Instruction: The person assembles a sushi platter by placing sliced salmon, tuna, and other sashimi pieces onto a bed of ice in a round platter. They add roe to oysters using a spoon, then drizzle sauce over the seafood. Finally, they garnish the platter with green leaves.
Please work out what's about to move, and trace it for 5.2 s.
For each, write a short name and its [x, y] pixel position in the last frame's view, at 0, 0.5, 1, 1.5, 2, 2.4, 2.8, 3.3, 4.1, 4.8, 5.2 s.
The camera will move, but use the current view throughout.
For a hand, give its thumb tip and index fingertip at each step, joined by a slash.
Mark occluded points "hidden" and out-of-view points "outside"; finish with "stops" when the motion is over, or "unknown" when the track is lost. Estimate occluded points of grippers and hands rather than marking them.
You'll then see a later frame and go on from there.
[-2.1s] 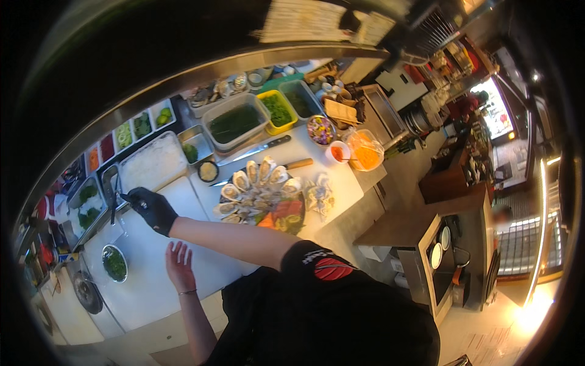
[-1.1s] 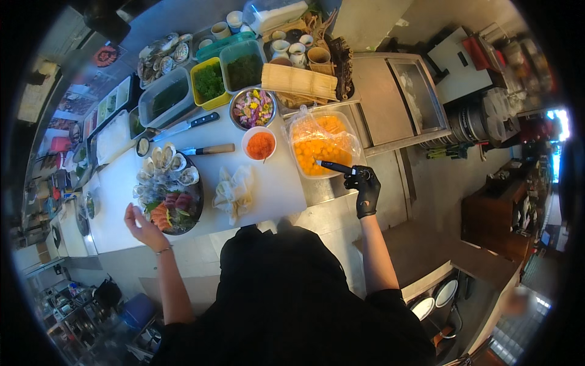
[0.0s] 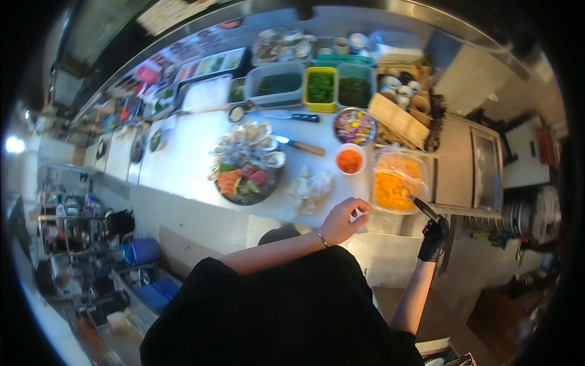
small metal scoop spoon with black handle: [422, 207] [345, 175] [292, 168] [411, 203] [402, 204] [411, 204] [423, 208] [365, 175] [279, 156] [415, 205] [410, 204]
small orange egg yolk: [405, 192] [321, 166] [300, 162] [277, 158] stops
small orange egg yolk: hidden hidden hidden hidden hidden [395, 184] [407, 188] [337, 156] [265, 142] [271, 143] [271, 143]
left hand: [365, 219]/[366, 211] [255, 160]/[254, 152] [250, 163]/[249, 154] [355, 220]/[357, 209] [387, 213]/[386, 190] [388, 203]/[388, 188] [387, 210]/[390, 202] [268, 150]/[269, 143] [269, 151]/[274, 136] [367, 223]/[376, 209] [366, 213]/[372, 201]
right hand: [444, 220]/[440, 215] [375, 185]/[370, 182] [306, 183]/[305, 176] [419, 222]/[421, 215] [421, 218]/[417, 213] [433, 221]/[426, 214] [442, 226]/[438, 220] [396, 192]/[389, 188] [287, 169]/[288, 160] [426, 222]/[427, 216] [430, 218]/[425, 213]

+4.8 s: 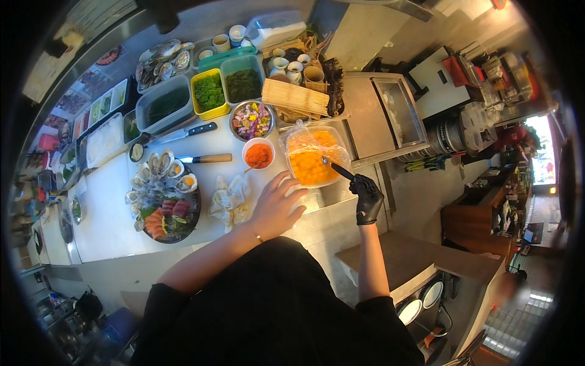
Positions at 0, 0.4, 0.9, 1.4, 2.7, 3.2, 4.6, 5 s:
small metal scoop spoon with black handle: [341, 170] [335, 170] [341, 165] [357, 172] [189, 168] [184, 172] [341, 165] [346, 178]
small orange egg yolk: hidden [311, 163] [315, 157] [332, 159] [172, 169] hidden [163, 166] [163, 166]
left hand: [301, 208]/[304, 191] [296, 197]/[297, 184] [319, 162]/[316, 150] [314, 193]/[308, 177] [178, 154]/[185, 148] [172, 151]/[177, 142] [316, 164]/[315, 164] [312, 209]/[308, 185]
right hand: [358, 182]/[356, 176] [360, 175]/[353, 173] [369, 171]/[361, 167] [379, 181]/[373, 177] [204, 170]/[204, 166] [201, 191]/[199, 182] [368, 170]/[361, 166] [367, 186]/[362, 183]

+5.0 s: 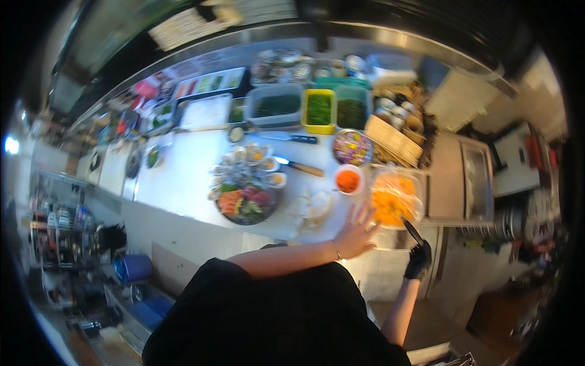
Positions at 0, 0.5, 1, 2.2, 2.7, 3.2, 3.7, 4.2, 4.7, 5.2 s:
small metal scoop spoon with black handle: [411, 231] [352, 176] [275, 159] [404, 221] [423, 218] [424, 218] [300, 157] [251, 160] [411, 225] [405, 221]
small orange egg yolk: [397, 210] [326, 160] [255, 155] hidden hidden hidden hidden hidden hidden hidden
small orange egg yolk: hidden hidden hidden [388, 205] [406, 201] [405, 198] [270, 149] [254, 152] [239, 155] [239, 155]
left hand: [374, 246]/[379, 223] [253, 149]/[255, 143] [265, 145]/[271, 142] [390, 230]/[390, 209] [400, 211]/[398, 209] [345, 247]/[352, 232] [246, 147]/[251, 144] [245, 147]/[249, 142] [358, 233]/[365, 217] [378, 221]/[380, 207]
right hand: [427, 244]/[423, 240] [378, 193]/[373, 188] [292, 159]/[289, 158] [422, 233]/[417, 229] [438, 233]/[435, 227] [440, 235]/[437, 226] [324, 163]/[318, 160] [263, 175]/[261, 165] [423, 236]/[422, 232] [422, 233]/[417, 229]

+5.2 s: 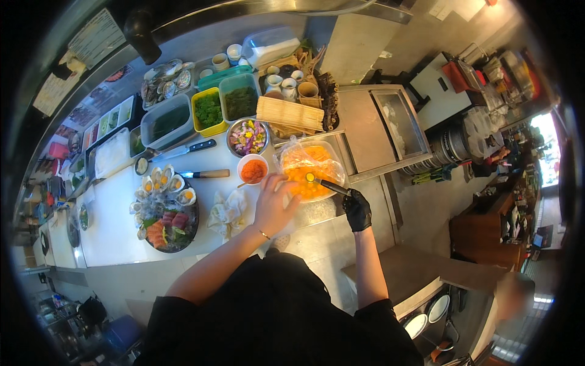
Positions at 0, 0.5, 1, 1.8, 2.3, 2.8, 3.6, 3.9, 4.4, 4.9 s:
small metal scoop spoon with black handle: [333, 187] [348, 178] [344, 173] [154, 192] [296, 178] [335, 188] [338, 179] [350, 184] [346, 179] [183, 187]
small orange egg yolk: [310, 178] [323, 170] [321, 158] [142, 197] hidden hidden hidden hidden hidden hidden
small orange egg yolk: hidden hidden hidden hidden hidden hidden [312, 171] [323, 173] [321, 164] [164, 193]
left hand: [299, 199]/[296, 184] [309, 187]/[308, 183] [244, 252]/[244, 234] [127, 207]/[127, 201] [227, 232]/[226, 221] [317, 199]/[310, 184] [309, 181]/[308, 181] [307, 213]/[305, 194] [233, 233]/[230, 215] [143, 202]/[144, 197]
right hand: [356, 191]/[349, 190] [373, 187]/[365, 183] [368, 193]/[363, 185] [163, 192]/[162, 188] [321, 196]/[322, 186] [356, 189]/[351, 188] [365, 185]/[358, 182] [375, 192]/[368, 188] [370, 195]/[364, 186] [201, 179]/[198, 178]

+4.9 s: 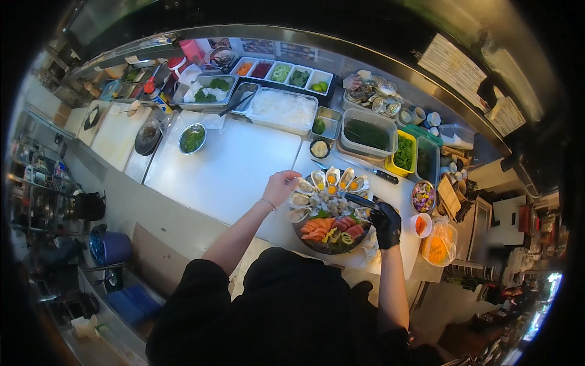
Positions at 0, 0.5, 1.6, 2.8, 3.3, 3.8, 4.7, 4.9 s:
small metal scoop spoon with black handle: [360, 200] [331, 197] [436, 261] [438, 264] [418, 238] [341, 210] [341, 214] [404, 223]
small orange egg yolk: hidden hidden hidden [434, 248] [401, 220] [316, 198] [306, 202] hidden
left hand: [298, 182]/[298, 176] [309, 186]/[304, 178] [431, 276]/[435, 269] [417, 281]/[425, 262] [316, 204]/[306, 195] [305, 200]/[292, 192] [284, 199]/[280, 193] [290, 205]/[288, 199]
right hand: [386, 207]/[380, 203] [352, 208]/[350, 200] [445, 270]/[442, 267] [445, 276]/[444, 272] [435, 252]/[430, 247] [368, 220]/[362, 216] [355, 231]/[356, 222] [426, 248]/[421, 240]

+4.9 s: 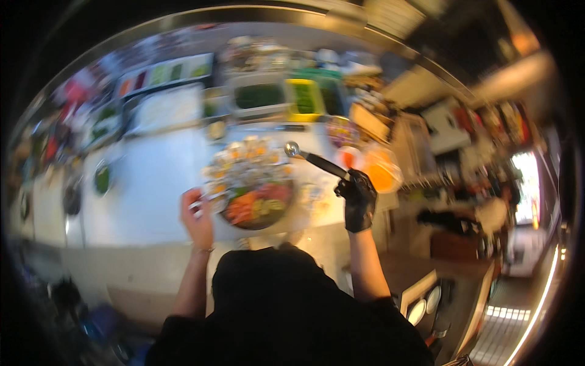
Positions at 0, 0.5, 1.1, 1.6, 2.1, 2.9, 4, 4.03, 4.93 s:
small metal scoop spoon with black handle: [324, 165] [396, 191] [382, 186] [391, 183] [394, 185] [376, 183] [169, 134] [161, 131] hidden
small orange egg yolk: hidden hidden [361, 176] [370, 172] [373, 173] [355, 167] [228, 205] [228, 205] hidden
left hand: [205, 198]/[201, 192] [364, 211]/[364, 201] [369, 206]/[368, 198] [383, 177]/[381, 171] [379, 187]/[377, 181] [275, 199]/[269, 190] [208, 230]/[195, 220] [204, 232]/[192, 223] [312, 236]/[312, 214]
right hand: [360, 180]/[351, 174] [406, 196]/[404, 193] [396, 191]/[391, 189] [406, 189]/[402, 187] [410, 193]/[405, 191] [394, 196]/[388, 188] [185, 135]/[186, 133] [176, 131]/[176, 129] [358, 195]/[352, 194]

